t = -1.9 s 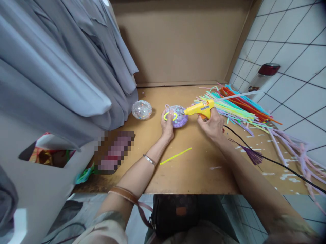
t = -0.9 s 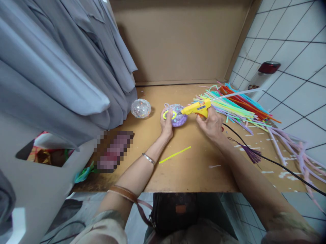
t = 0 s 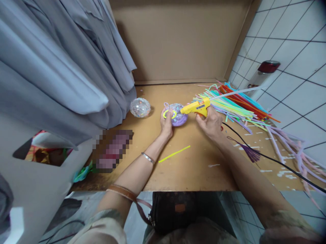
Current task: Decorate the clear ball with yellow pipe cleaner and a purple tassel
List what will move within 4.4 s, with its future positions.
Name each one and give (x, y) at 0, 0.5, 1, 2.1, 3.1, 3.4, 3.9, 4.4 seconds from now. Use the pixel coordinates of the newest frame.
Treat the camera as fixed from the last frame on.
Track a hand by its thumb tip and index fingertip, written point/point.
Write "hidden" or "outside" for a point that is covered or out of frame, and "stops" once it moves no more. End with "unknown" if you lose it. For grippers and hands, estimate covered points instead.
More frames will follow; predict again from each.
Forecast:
yellow hot glue gun: (197, 107) (196, 107) (197, 107) (217, 109) (217, 117) stops
yellow pipe cleaner loop: (170, 114) (169, 114) (169, 114) (170, 115) (172, 115) (174, 114) (176, 116) (177, 116)
left hand: (171, 108)/(169, 107) (171, 108)/(169, 107) (170, 108)/(169, 107) (171, 109)/(169, 107) (173, 108)/(170, 107) (177, 110)/(171, 107) (180, 112)/(174, 108) (181, 113)/(175, 109)
right hand: (199, 115)/(200, 109) (199, 115)/(201, 110) (200, 114)/(201, 108) (213, 114)/(218, 114) (185, 105)/(182, 104) (183, 108)/(180, 105) (184, 113)/(185, 108) (183, 115)/(185, 110)

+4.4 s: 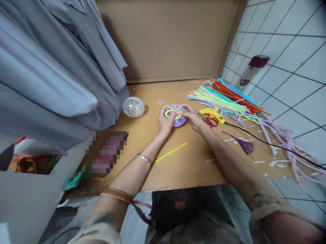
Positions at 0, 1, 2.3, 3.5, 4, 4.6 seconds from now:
right hand: (178, 112)/(180, 107) (178, 114)/(180, 105) (189, 109)/(188, 111) (177, 117)/(186, 113) stops

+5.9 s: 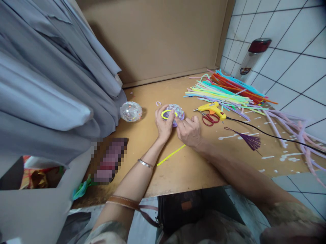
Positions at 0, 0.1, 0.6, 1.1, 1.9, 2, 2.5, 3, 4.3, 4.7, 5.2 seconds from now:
right hand: (178, 122)/(174, 118) (178, 122)/(174, 118) (179, 124)/(174, 118) (179, 124)/(174, 119) (177, 124)/(172, 118) (177, 124)/(172, 117) (177, 124)/(171, 117) (177, 124)/(172, 117) (178, 117)/(182, 111) stops

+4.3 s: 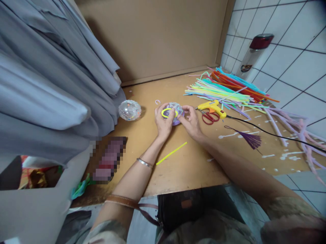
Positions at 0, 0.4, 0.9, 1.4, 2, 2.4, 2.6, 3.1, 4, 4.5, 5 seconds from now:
yellow pipe cleaner loop: (169, 113) (170, 113) (171, 113) (171, 113) (170, 113) (171, 113) (171, 113) (171, 114) (175, 114) (175, 115) (173, 121)
left hand: (174, 108)/(168, 104) (174, 109)/(169, 105) (175, 109)/(170, 105) (175, 109)/(170, 105) (175, 109)/(170, 105) (176, 109)/(170, 105) (176, 109)/(171, 105) (173, 109)/(170, 105) (168, 110)/(167, 103) (170, 115)/(169, 105) (170, 123)/(168, 106)
right hand: (177, 116)/(181, 109) (177, 117)/(181, 110) (178, 117)/(182, 110) (177, 116)/(183, 109) (179, 113)/(184, 109) (178, 114)/(183, 109) (178, 114)/(184, 109) (178, 115)/(184, 109) (180, 115)/(186, 107) (180, 116)/(185, 105) (181, 122)/(178, 108)

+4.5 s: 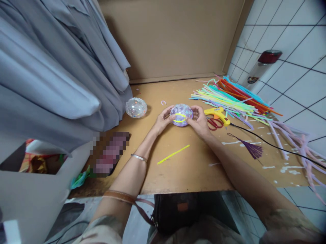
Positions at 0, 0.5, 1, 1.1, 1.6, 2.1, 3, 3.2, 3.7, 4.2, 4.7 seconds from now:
yellow pipe cleaner loop: (180, 118) (178, 123) (177, 125) (177, 125) (178, 125) (178, 124) (179, 123) (179, 123) stops
left hand: (176, 117)/(175, 107) (175, 125)/(174, 108) (175, 126)/(173, 109) (175, 126)/(173, 109) (176, 125)/(174, 108) (175, 125)/(174, 108) (175, 125)/(174, 108) (175, 124)/(174, 107) (176, 123)/(174, 109) (177, 121)/(175, 121) (177, 120)/(177, 120)
right hand: (185, 119)/(190, 109) (185, 125)/(184, 111) (184, 126)/(183, 112) (185, 125)/(183, 112) (185, 125)/(184, 113) (185, 125)/(184, 113) (186, 124)/(185, 111) (186, 123)/(187, 112) (187, 122)/(189, 113) stops

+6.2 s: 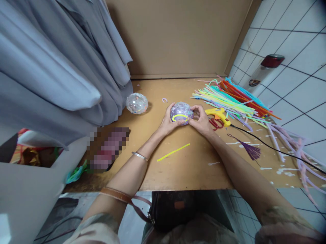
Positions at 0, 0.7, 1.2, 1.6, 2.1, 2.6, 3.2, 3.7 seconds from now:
left hand: (185, 122)/(174, 103) (184, 119)/(175, 104) (180, 117)/(175, 104) (178, 113)/(175, 102) (178, 113)/(177, 100) (178, 116)/(177, 102) (178, 120)/(176, 104) (177, 122)/(174, 102)

